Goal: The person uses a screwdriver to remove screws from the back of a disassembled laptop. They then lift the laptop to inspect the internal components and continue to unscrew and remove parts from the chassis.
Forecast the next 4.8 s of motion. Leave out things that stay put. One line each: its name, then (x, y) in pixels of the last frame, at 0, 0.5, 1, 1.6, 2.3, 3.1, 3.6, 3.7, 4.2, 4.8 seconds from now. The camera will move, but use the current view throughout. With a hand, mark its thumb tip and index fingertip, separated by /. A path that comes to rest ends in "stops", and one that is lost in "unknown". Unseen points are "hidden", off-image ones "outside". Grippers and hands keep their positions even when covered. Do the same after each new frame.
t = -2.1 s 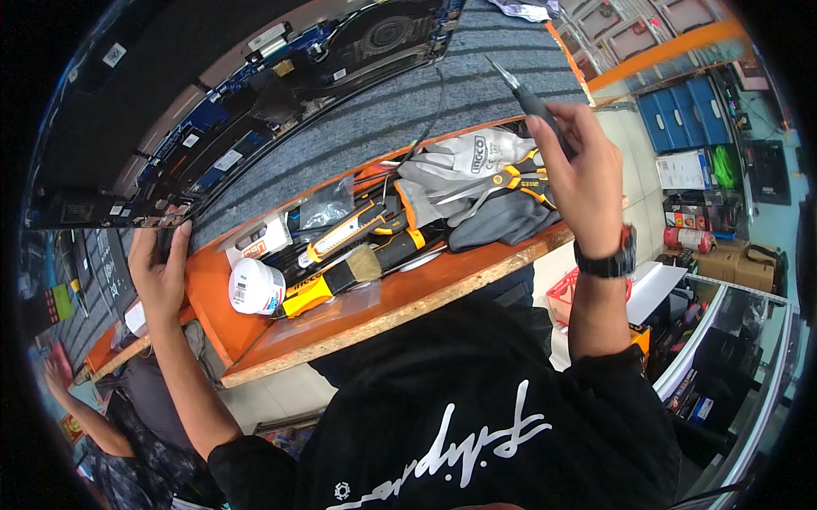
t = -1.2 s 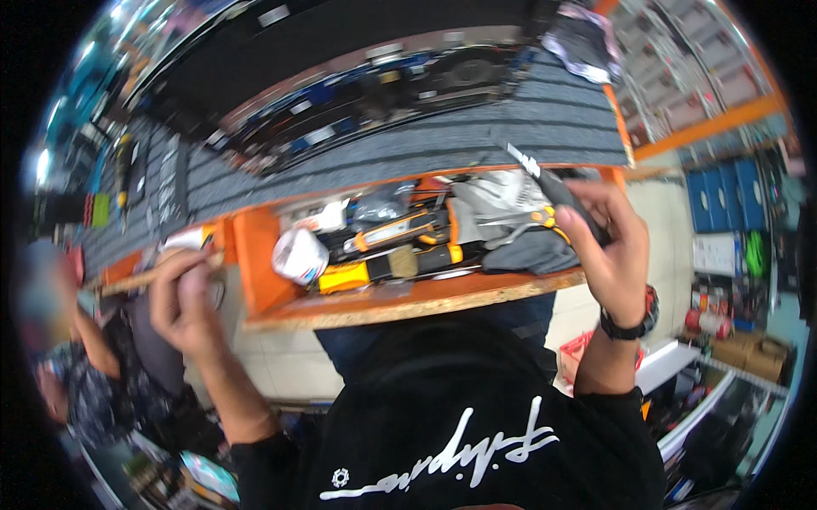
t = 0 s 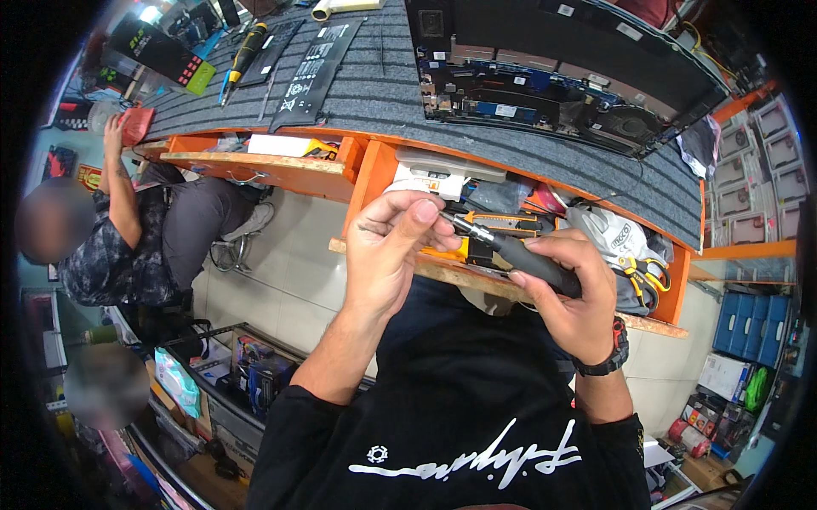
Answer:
dark grey handled screwdriver: (513, 252) (473, 230) (445, 228) (482, 199) (474, 182) (470, 175) stops
tiny screw: (439, 212) (412, 173) (409, 154) hidden hidden hidden hidden hidden hidden hidden
left hand: (422, 203)/(433, 201) (393, 169)/(407, 169) (391, 156)/(420, 153) (428, 108)/(411, 94) (431, 127)/(438, 113) stops
right hand: (516, 277)/(534, 243) (482, 253)/(487, 225) (449, 254)/(461, 227) (482, 211)/(500, 196) (478, 198)/(492, 183) (472, 190)/(488, 173) stops

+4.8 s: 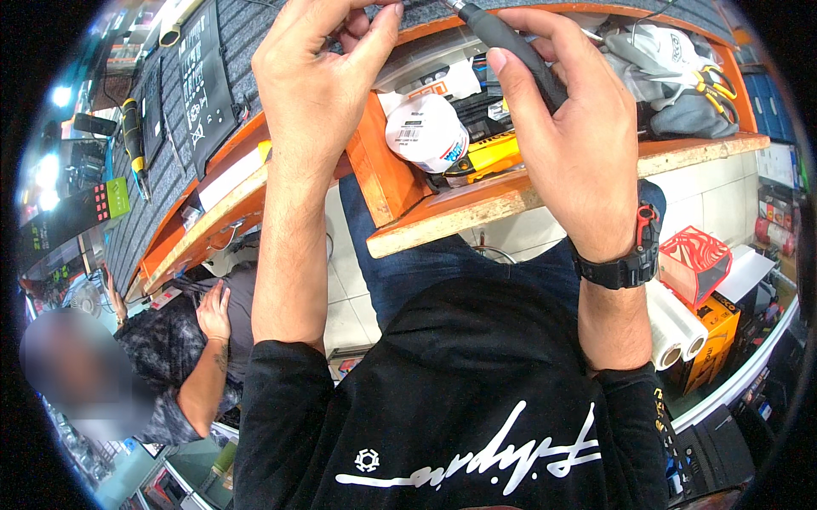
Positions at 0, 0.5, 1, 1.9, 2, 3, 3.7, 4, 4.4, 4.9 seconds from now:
right hand: (515, 53)/(524, 19) (482, 54)/(501, 27) (497, 53)/(516, 35) (514, 52)/(527, 56) (512, 50)/(525, 52) (497, 74)/(523, 44) (502, 73)/(530, 54) (498, 74)/(533, 59) (497, 66)/(527, 53) (492, 59)/(523, 49)

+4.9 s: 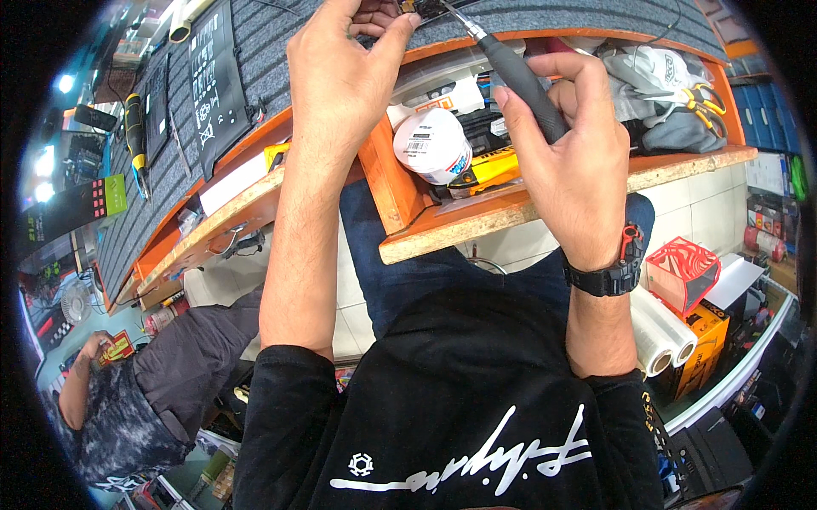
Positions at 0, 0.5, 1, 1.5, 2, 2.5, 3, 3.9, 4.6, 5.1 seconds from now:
dark grey handled screwdriver: (504, 62) (499, 61) (503, 60) (506, 59) (504, 58) (552, 79) (703, 36) hidden hidden (682, 2)
laptop with exposed internals: (425, 9) (425, 9) (425, 9) (428, 8) (429, 8) outside outside outside outside outside
right hand: (507, 80)/(533, 71) (507, 98)/(534, 84) (509, 83)/(525, 89) (513, 75)/(530, 73) (505, 77)/(525, 68) (559, 110)/(577, 88) (709, 45)/(710, 31) outside (679, 1)/outside (712, 33)/(702, 24)

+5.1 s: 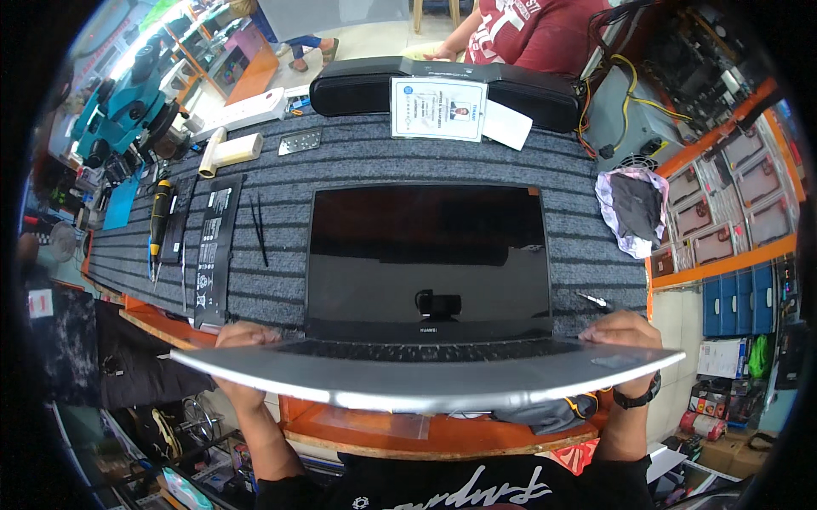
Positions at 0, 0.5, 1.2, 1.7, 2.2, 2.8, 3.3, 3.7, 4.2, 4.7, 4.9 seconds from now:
laptop with exposed internals: (428, 319) (435, 318) (421, 247) (420, 254) (419, 257) (420, 256) (419, 254) (426, 257) stops
left hand: (255, 347)/(254, 338) (239, 340)/(242, 330) (276, 248)/(283, 241) (302, 240)/(308, 229) (307, 241)/(313, 231) (310, 242)/(316, 236) (309, 245)/(313, 234) (304, 246)/(310, 237) (296, 241)/(304, 230) (286, 240)/(299, 225) (283, 242)/(297, 225)
right hand: (595, 351)/(593, 338) (597, 343)/(595, 334) (582, 249)/(575, 235) (567, 236)/(557, 223) (576, 237)/(559, 224) (572, 240)/(555, 225) (569, 242)/(554, 225) (560, 247)/(551, 232) (558, 250)/(546, 232) (559, 248)/(542, 231) (558, 250)/(539, 229)

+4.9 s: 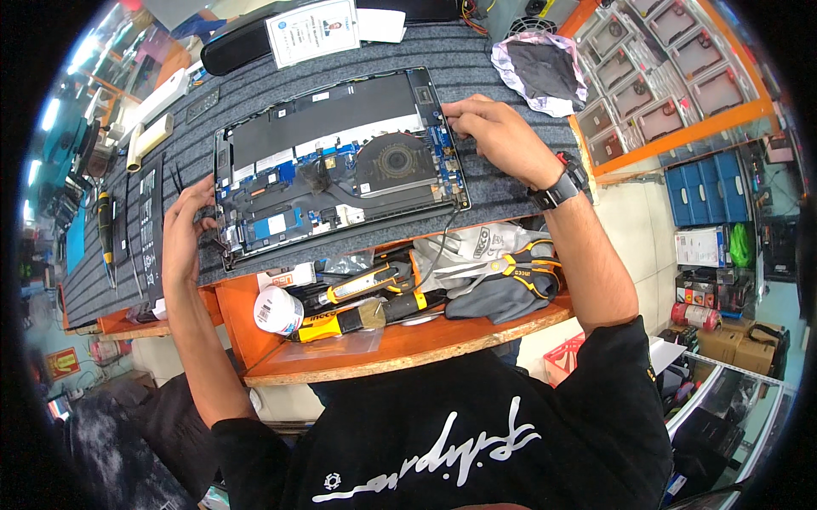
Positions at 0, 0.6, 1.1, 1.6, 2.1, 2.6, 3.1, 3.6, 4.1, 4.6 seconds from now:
dark grey handled screwdriver: hidden hidden (537, 161) (541, 98) (565, 90) (566, 91) (513, 122) (513, 159) (519, 149) (549, 122)
tiny screw: hidden hidden hidden hidden hidden hidden hidden (379, 247) (373, 237) (460, 184)
left hand: (202, 195)/(214, 178) (204, 193)/(215, 180) (165, 174)/(175, 165) (185, 121)/(185, 117) (192, 107)/(190, 108) (177, 96)/(171, 101) (240, 285)/(234, 275) (357, 261)/(363, 235) (344, 267)/(353, 223) (384, 257)/(323, 175)
right hand: (461, 122)/(441, 110) (460, 121)/(443, 108) (546, 172)/(545, 146) (551, 114)/(540, 84) (585, 103)/(589, 83) (585, 93)/(587, 60) (549, 120)/(562, 30) (576, 180)/(628, 63) (606, 169)/(618, 80) (558, 136)/(612, 71)

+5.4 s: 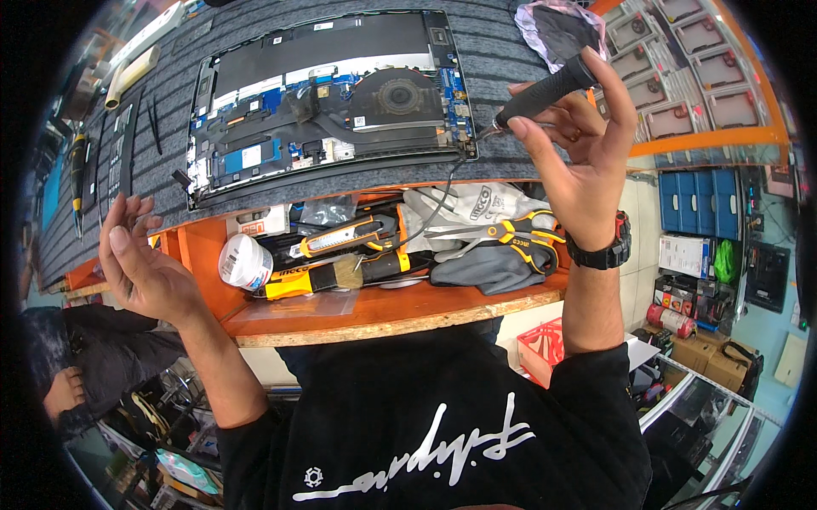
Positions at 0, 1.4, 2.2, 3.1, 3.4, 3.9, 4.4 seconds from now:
dark grey handled screwdriver: (536, 98) (530, 108) (514, 92) (519, 87) (522, 95) (517, 93) (572, 92)
left hand: (113, 237)/(117, 201) (182, 45)/(180, 42) (100, 79)/(103, 76) (276, 265)/(272, 252) (274, 267)/(271, 253) (273, 269)/(268, 255) (296, 259)/(293, 242)
right hand: (517, 126)/(582, 55) (516, 131)/(573, 64) (493, 126)/(541, 44) (494, 112)/(536, 32) (501, 111)/(543, 31) (495, 118)/(537, 35) (554, 114)/(648, 39)

